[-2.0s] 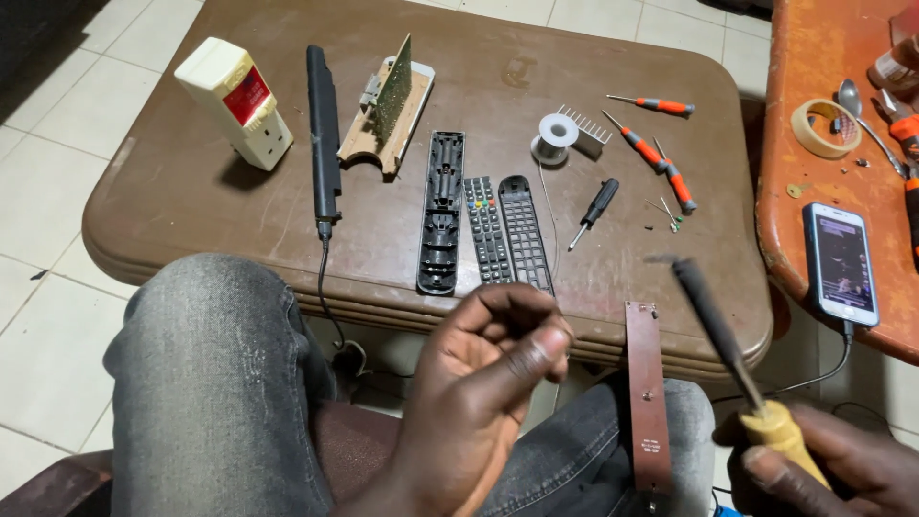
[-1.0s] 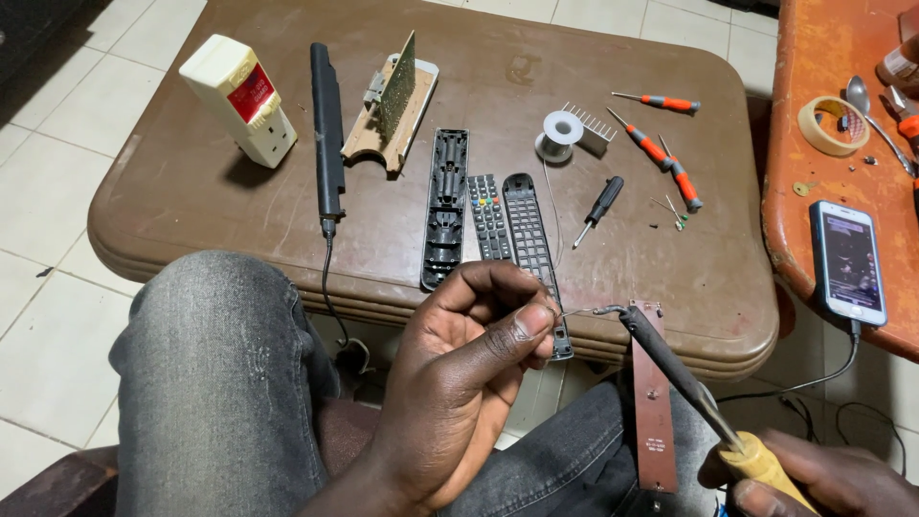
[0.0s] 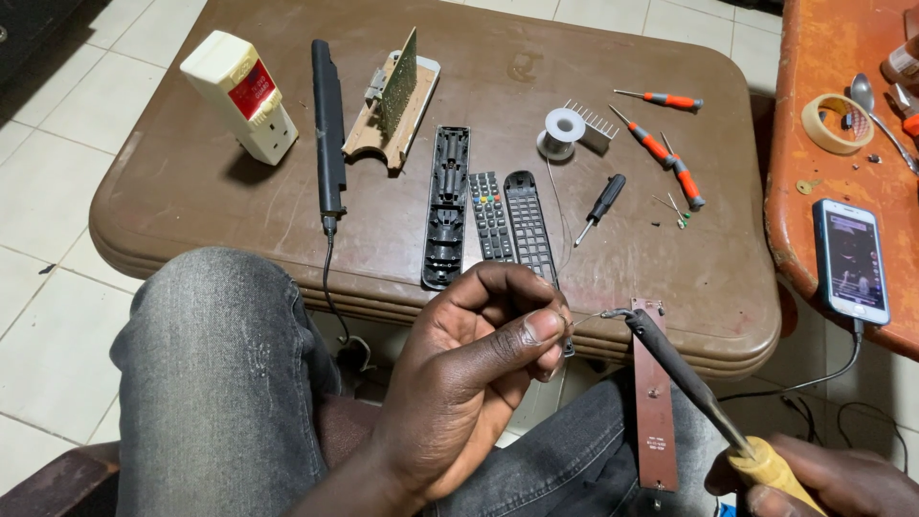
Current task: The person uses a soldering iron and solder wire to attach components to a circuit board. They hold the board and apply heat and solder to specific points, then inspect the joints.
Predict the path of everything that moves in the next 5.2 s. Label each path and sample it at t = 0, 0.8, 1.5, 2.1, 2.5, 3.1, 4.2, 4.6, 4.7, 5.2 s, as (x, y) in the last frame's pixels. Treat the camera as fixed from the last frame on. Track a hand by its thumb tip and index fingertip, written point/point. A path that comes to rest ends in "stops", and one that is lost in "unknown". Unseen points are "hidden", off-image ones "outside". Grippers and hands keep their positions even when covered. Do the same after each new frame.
left hand: (549, 321)/(545, 296) (554, 329)/(551, 303) (552, 318)/(545, 292) (566, 331)/(551, 311) (573, 339)/(553, 324) (554, 318)/(540, 303) (553, 319)/(545, 298) (558, 324)/(545, 304) stops
right hand: (745, 480)/(719, 494) (751, 484)/(728, 495) (741, 484)/(720, 481) (736, 481)/(728, 483) (747, 483)/(735, 484) (737, 481)/(726, 478) (741, 478)/(737, 489) (740, 478)/(726, 471) (737, 478)/(729, 480) (737, 479)/(732, 481)

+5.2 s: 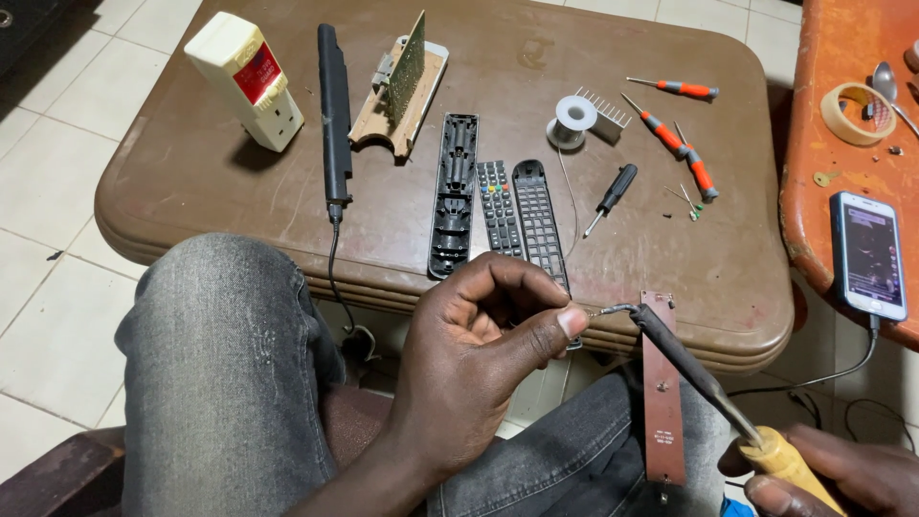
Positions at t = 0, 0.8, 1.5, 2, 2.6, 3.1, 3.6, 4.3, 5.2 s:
soldering iron with yellow wooden handle: (734, 414) (736, 412) (733, 412) (732, 413) (731, 411) (735, 412) (733, 410) (735, 411) (771, 351)
left hand: (576, 316)/(560, 299) (573, 317)/(560, 296) (572, 316)/(559, 298) (573, 317)/(555, 304) (572, 317)/(559, 300) (571, 315)/(558, 298) (573, 317)/(558, 301) (575, 318)/(559, 302) (613, 358)/(604, 345)
right hand: (748, 476)/(742, 478) (750, 476)/(748, 477) (746, 475)/(738, 473) (748, 476)/(739, 471) (746, 476)/(736, 469) (746, 475)/(738, 467) (748, 476)/(737, 466) (747, 476)/(737, 472) (696, 436)/(710, 423)

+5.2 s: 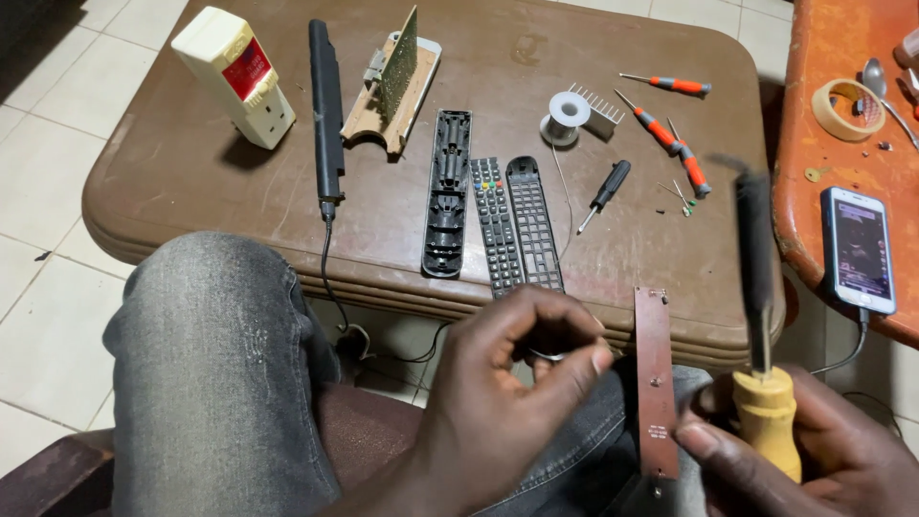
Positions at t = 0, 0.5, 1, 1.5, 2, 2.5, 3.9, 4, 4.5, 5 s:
soldering iron with yellow wooden handle: (760, 345) (769, 332) (776, 334) (772, 335) (769, 332) outside outside outside outside outside
thin strand of solder wire: (569, 220) (570, 227) (571, 229) (571, 228) (570, 230) (579, 209) (646, 269) (655, 269) (662, 270) (670, 275)
left hand: (602, 354)/(594, 341) (635, 395)/(634, 380) (638, 397)/(639, 381) (641, 399)/(637, 385) (661, 430)/(646, 401) (573, 334)/(564, 316) (629, 397)/(628, 392) (623, 399)/(624, 394) (585, 271)/(595, 262) (613, 317)/(612, 307)
right hand: (687, 430)/(701, 416) (676, 435)/(684, 398) (682, 437)/(697, 402) (676, 431)/(701, 409) (675, 422)/(689, 397) (857, 364)/(888, 372) (851, 358)/(886, 349) (869, 351)/(905, 346) (874, 340)/(906, 343) (876, 343)/(897, 346)

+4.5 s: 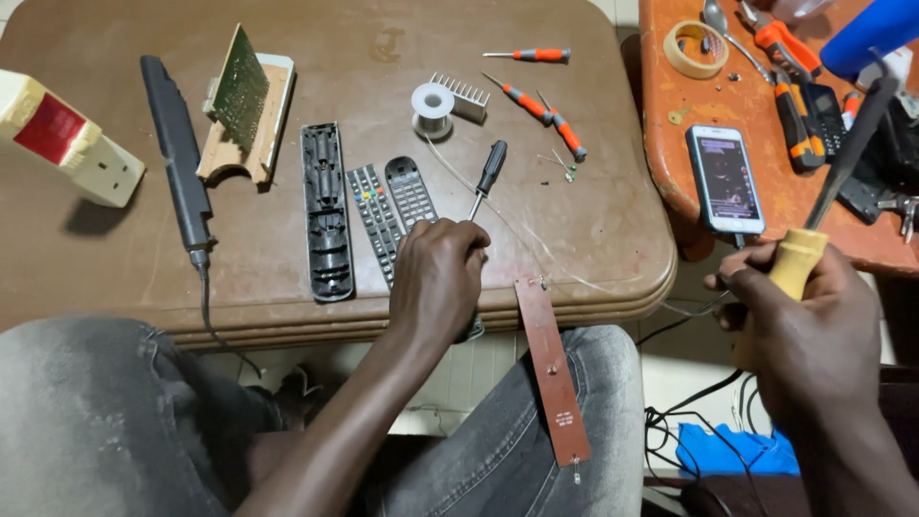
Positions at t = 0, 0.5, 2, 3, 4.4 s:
soldering iron with yellow wooden handle: (821, 208) (824, 206) (673, 309) (651, 361) (640, 358)
thin strand of solder wire: (528, 241) (536, 245) (442, 187) stops
left hand: (477, 255)/(485, 244) (511, 294)/(508, 284) (541, 303)/(535, 298) (541, 304)/(529, 305) (538, 305)/(530, 307)
right hand: (726, 263)/(750, 259) (726, 265)/(742, 264) (666, 353)/(701, 390) (666, 394)/(709, 452) (654, 390)/(695, 451)

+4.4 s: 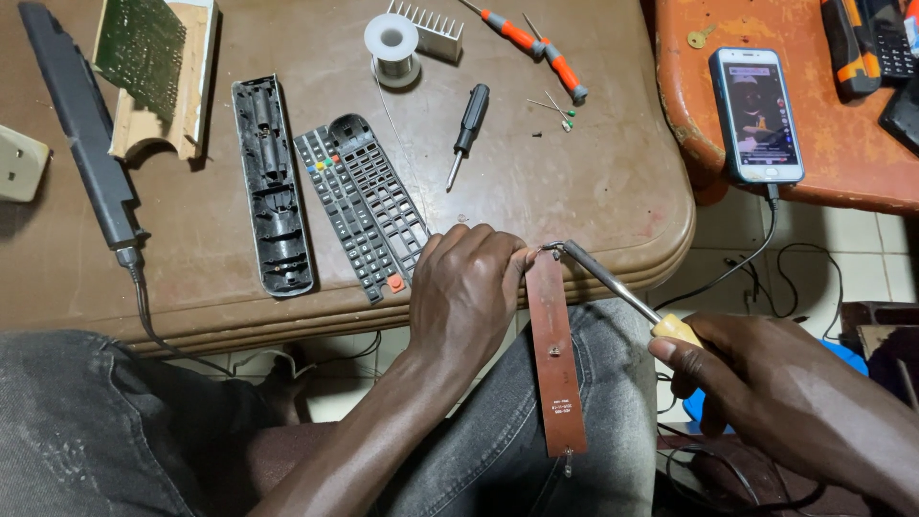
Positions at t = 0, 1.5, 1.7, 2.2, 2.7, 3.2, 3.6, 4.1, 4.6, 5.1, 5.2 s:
soldering iron with yellow wooden handle: (639, 306) (639, 307) (639, 308) (642, 304) (639, 304) (652, 292) (658, 288) (657, 281) (647, 279) (629, 267) (620, 259)
left hand: (527, 255)/(519, 258) (527, 254)/(517, 260) (526, 255)/(517, 259) (528, 253)/(518, 258) (525, 254)/(516, 258) (512, 239)/(511, 238) (289, 222)/(297, 208) (449, 215)/(453, 207) (441, 226)/(450, 226) (480, 221)/(489, 225) (492, 220)/(498, 222)
right hand: (654, 340)/(697, 400) (653, 342)/(706, 398) (653, 342)/(702, 401) (656, 343)/(715, 388) (654, 341)/(705, 397) (663, 328)/(695, 391) (666, 323)/(722, 386) (664, 314)/(705, 379) (654, 317)/(696, 375) (623, 307)/(639, 352) (602, 307)/(615, 334)

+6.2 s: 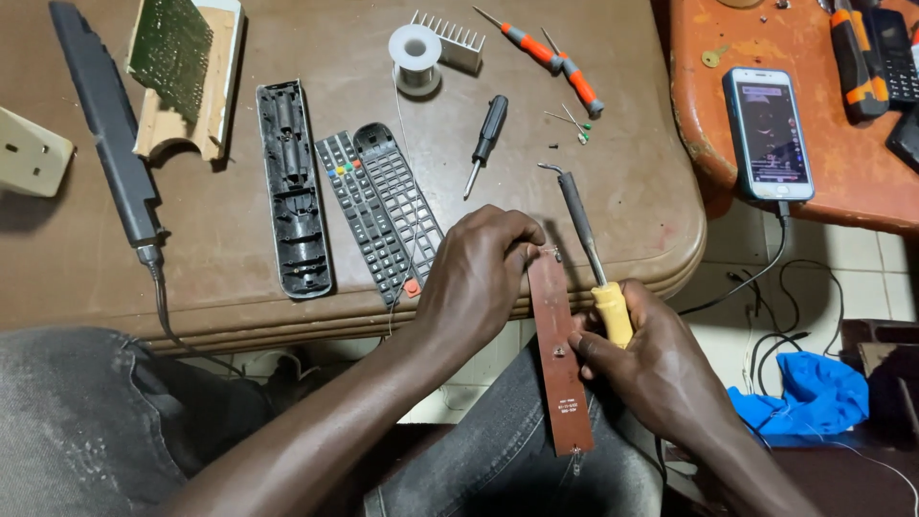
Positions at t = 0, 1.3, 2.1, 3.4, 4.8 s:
soldering iron with yellow wooden handle: (596, 267) (696, 285) (677, 298) (658, 307) (637, 312)
right hand: (573, 334)/(581, 329) (695, 344)/(722, 369) (676, 358)/(708, 384) (666, 374)/(701, 383) (650, 382)/(697, 389)

